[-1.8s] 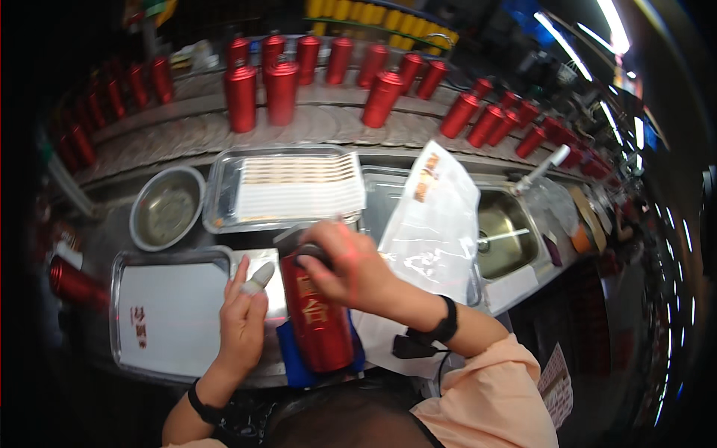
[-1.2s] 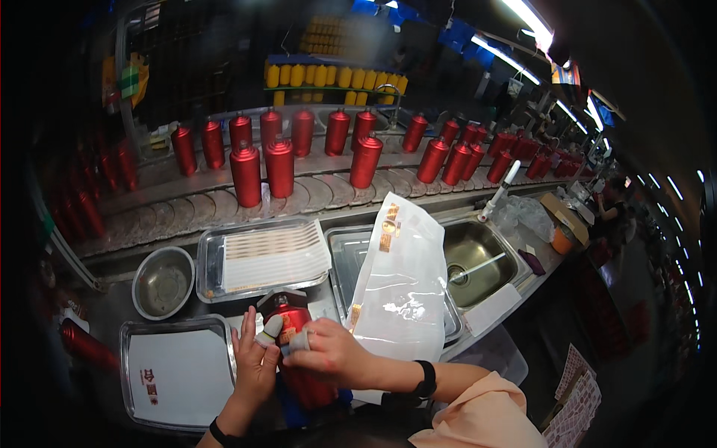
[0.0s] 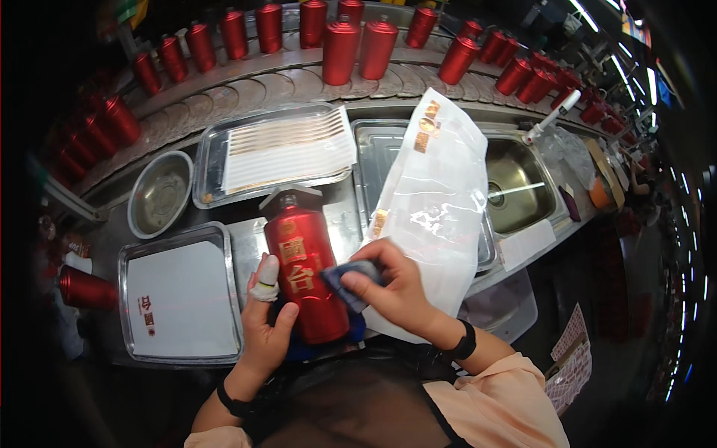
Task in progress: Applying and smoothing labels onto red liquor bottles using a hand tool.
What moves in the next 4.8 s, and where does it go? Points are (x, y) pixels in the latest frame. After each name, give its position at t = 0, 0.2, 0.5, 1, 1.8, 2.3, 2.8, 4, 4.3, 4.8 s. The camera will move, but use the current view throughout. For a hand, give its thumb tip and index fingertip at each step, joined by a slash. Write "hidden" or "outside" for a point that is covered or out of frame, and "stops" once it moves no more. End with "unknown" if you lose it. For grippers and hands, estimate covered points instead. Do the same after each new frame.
dark blue scraper: (351, 282) (389, 268) (452, 290) (457, 164) (443, 165) (439, 165) (433, 161) (441, 165) (438, 165) (435, 161)
label strip with round gold emblem: (426, 129) (426, 129) (426, 129) (426, 129) (428, 126) (427, 126) (433, 113) (427, 124) (428, 117) (427, 115)
left hand: (293, 305)/(273, 261) (285, 311)/(266, 269) (290, 308)/(269, 265) (269, 311)/(251, 272) (261, 301)/(249, 266) (260, 301)/(251, 269) (250, 294)/(252, 273) (240, 300)/(234, 277) (251, 299)/(244, 273) unknown
right hand: (348, 277)/(353, 259) (388, 255)/(388, 244) (431, 260)/(434, 258) (442, 144)/(447, 124) (423, 148)/(435, 134) (426, 144)/(424, 139) (419, 143)/(418, 142) (430, 144)/(418, 141) (421, 148)/(414, 145) (422, 147)/(418, 144)

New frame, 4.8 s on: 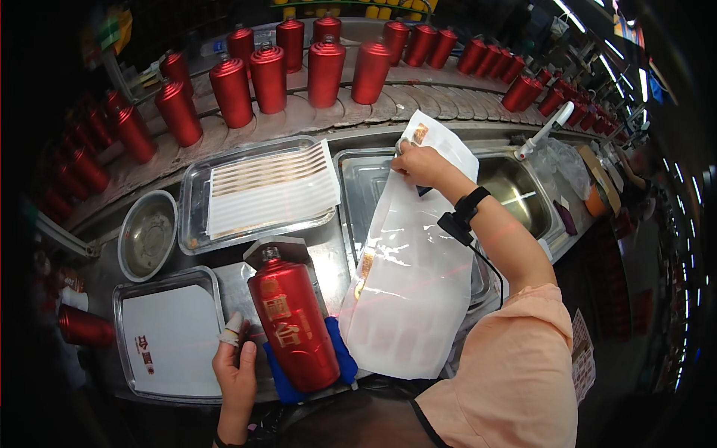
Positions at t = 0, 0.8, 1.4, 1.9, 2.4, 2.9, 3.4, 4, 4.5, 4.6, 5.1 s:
dark blue scraper: (423, 189) (412, 197) (412, 308) (404, 342) (397, 367) (389, 362) (385, 358) (359, 365) (359, 363) (359, 364) hidden
label strip with round gold emblem: (412, 143) (382, 187) (333, 265) (300, 375) (303, 357) stops
right hand: (408, 175)/(405, 172) (374, 190)/(380, 184) (353, 284)/(342, 248) (367, 355)/(367, 353) (355, 338)/(363, 334) (349, 334)/(356, 331) (343, 326)/(347, 325) (322, 354)/(331, 312) (317, 346)/(331, 311) (317, 346)/(331, 310) (317, 361)/(331, 312)

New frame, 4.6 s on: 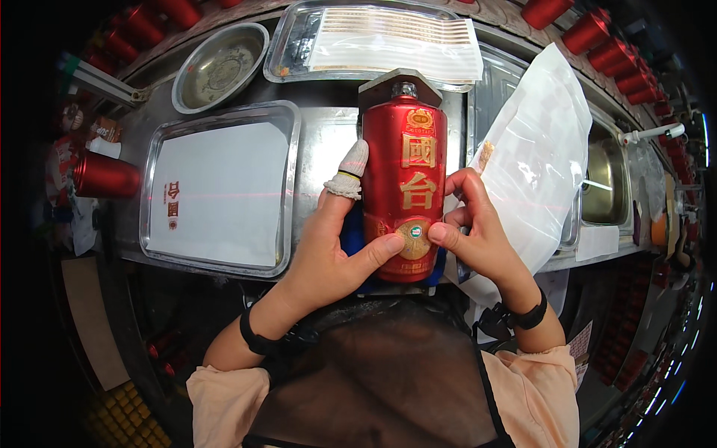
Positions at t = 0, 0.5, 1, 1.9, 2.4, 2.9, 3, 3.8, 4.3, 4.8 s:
left hand: (401, 241)/(362, 151) (385, 232)/(361, 154) (388, 231)/(358, 148) (397, 229)/(362, 148) (399, 236)/(362, 151) (401, 232)/(365, 147) (398, 238)/(361, 152) (398, 237)/(363, 154) (390, 255)/(356, 172) (396, 246)/(362, 161)
right hand: (426, 229)/(444, 192) (419, 248)/(444, 194) (431, 239)/(444, 192) (427, 232)/(445, 193) (421, 234)/(446, 193) (427, 232)/(448, 192) (431, 234)/(448, 192) (430, 240)/(447, 190) (437, 249)/(448, 226) (427, 237)/(448, 217)

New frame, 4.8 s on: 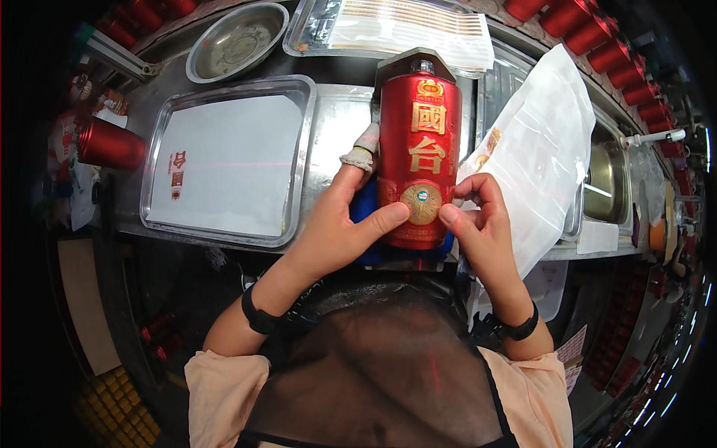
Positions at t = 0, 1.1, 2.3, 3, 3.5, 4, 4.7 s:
dark blue scraper: hidden hidden hidden hidden hidden (488, 215) (451, 213)
left hand: (410, 212)/(377, 131) (414, 194)/(382, 125) (405, 214)/(374, 142) (395, 226)/(373, 155) (392, 225)/(377, 157) (406, 236)/(375, 156) (409, 240)/(383, 164)
right hand: (439, 208)/(459, 192) (439, 188)/(461, 182) (440, 222)/(457, 203) (439, 229)/(455, 203) (439, 231)/(457, 200) (486, 214)/(505, 183) (448, 206)/(452, 177)

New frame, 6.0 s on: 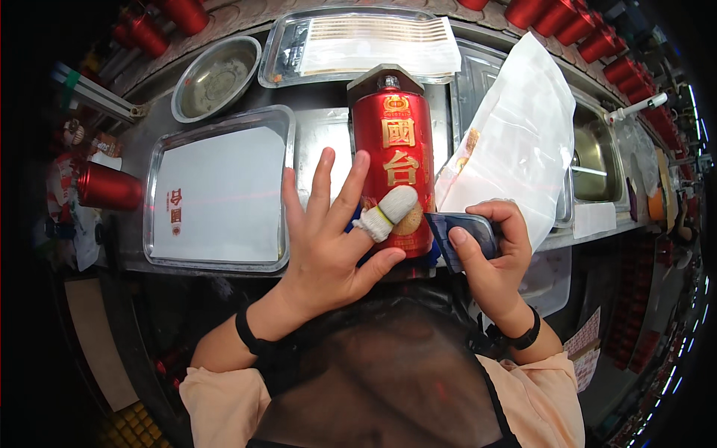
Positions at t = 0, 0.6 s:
dark blue scraper: (462, 237) (444, 217)
right hand: (453, 229)/(471, 212) (443, 210)/(460, 194)

